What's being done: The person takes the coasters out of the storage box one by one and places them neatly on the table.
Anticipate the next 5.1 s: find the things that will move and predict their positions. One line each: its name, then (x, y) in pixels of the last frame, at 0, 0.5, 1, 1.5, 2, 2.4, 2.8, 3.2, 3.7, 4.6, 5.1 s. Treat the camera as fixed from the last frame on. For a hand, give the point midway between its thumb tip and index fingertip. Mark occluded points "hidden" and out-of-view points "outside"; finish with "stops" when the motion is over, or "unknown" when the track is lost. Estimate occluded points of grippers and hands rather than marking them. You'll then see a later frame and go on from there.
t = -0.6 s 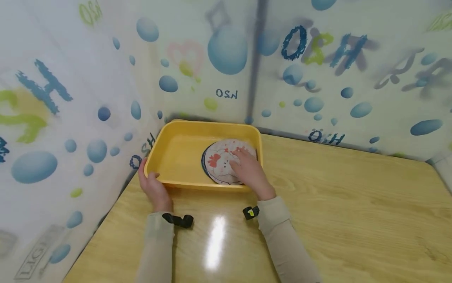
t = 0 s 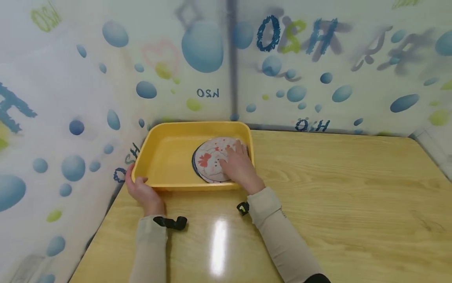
pink round coaster with bunny and red bow: (220, 160) (220, 160) (219, 160) (217, 160) (212, 162) (212, 161) (210, 160) (207, 160) (206, 161) (209, 162) (213, 153)
right hand: (220, 154) (221, 153) (220, 156) (221, 160) (221, 162) (220, 162) (223, 152) (224, 147) (220, 155) (218, 151) (225, 141)

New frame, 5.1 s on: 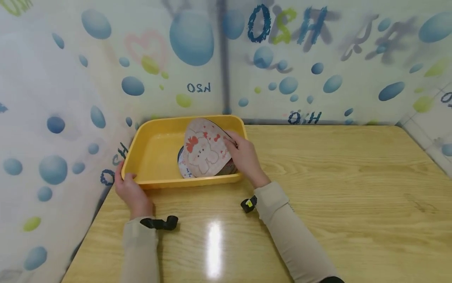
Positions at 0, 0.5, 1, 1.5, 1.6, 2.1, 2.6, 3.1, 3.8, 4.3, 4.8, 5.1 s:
pink round coaster with bunny and red bow: (208, 148) (208, 146) (211, 144) (219, 151) (221, 151) (238, 156) (250, 158) (251, 160) (266, 149) (295, 139) (323, 135) (340, 136)
right hand: (219, 135) (225, 133) (230, 133) (242, 141) (243, 143) (257, 149) (271, 152) (272, 160) (286, 152) (310, 148) (336, 148) (350, 149)

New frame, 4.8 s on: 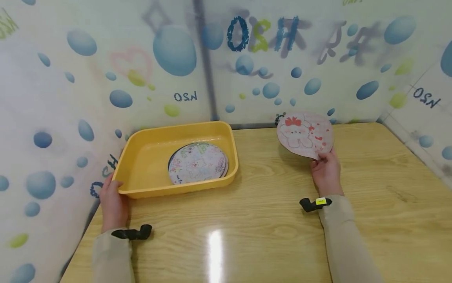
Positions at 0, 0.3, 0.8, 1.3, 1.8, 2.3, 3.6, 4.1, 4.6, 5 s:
pink round coaster with bunny and red bow: (305, 134) (321, 135) (335, 137) (341, 142) (338, 142) (337, 141) (335, 147) stops
right hand: (318, 146) (331, 146) (342, 147) (347, 149) (341, 148) (337, 146) (335, 143) (331, 143) (310, 142) (297, 142)

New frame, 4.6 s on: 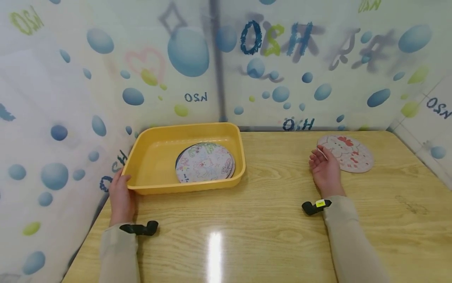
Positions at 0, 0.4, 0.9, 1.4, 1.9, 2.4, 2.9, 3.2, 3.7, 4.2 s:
right hand: (319, 147) (306, 147) (289, 148) (280, 149) (256, 150) (247, 150) (238, 146) (227, 152) (223, 161) (217, 165)

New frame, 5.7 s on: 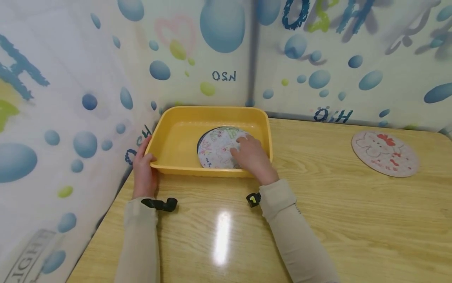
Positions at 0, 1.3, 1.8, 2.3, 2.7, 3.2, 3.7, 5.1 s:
white round coaster with pastel flower doodles: (225, 149) (221, 147) (220, 145) (219, 145) (220, 144) (221, 146) (220, 146) (248, 137)
right hand: (231, 144) (236, 135) (234, 137) (235, 137) (235, 132) (235, 136) (234, 142) (267, 128)

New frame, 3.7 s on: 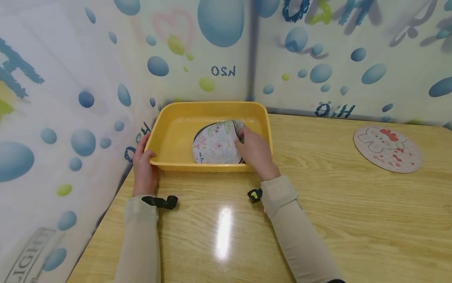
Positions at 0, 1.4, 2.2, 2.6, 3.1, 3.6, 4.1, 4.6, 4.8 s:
white round coaster with pastel flower doodles: (220, 143) (248, 133) (272, 148) (273, 148) (273, 148) (273, 148) (272, 148) (279, 148) (302, 148)
right hand: (233, 139) (267, 125) (294, 151) (295, 149) (296, 144) (296, 142) (292, 146) (301, 144) (322, 140)

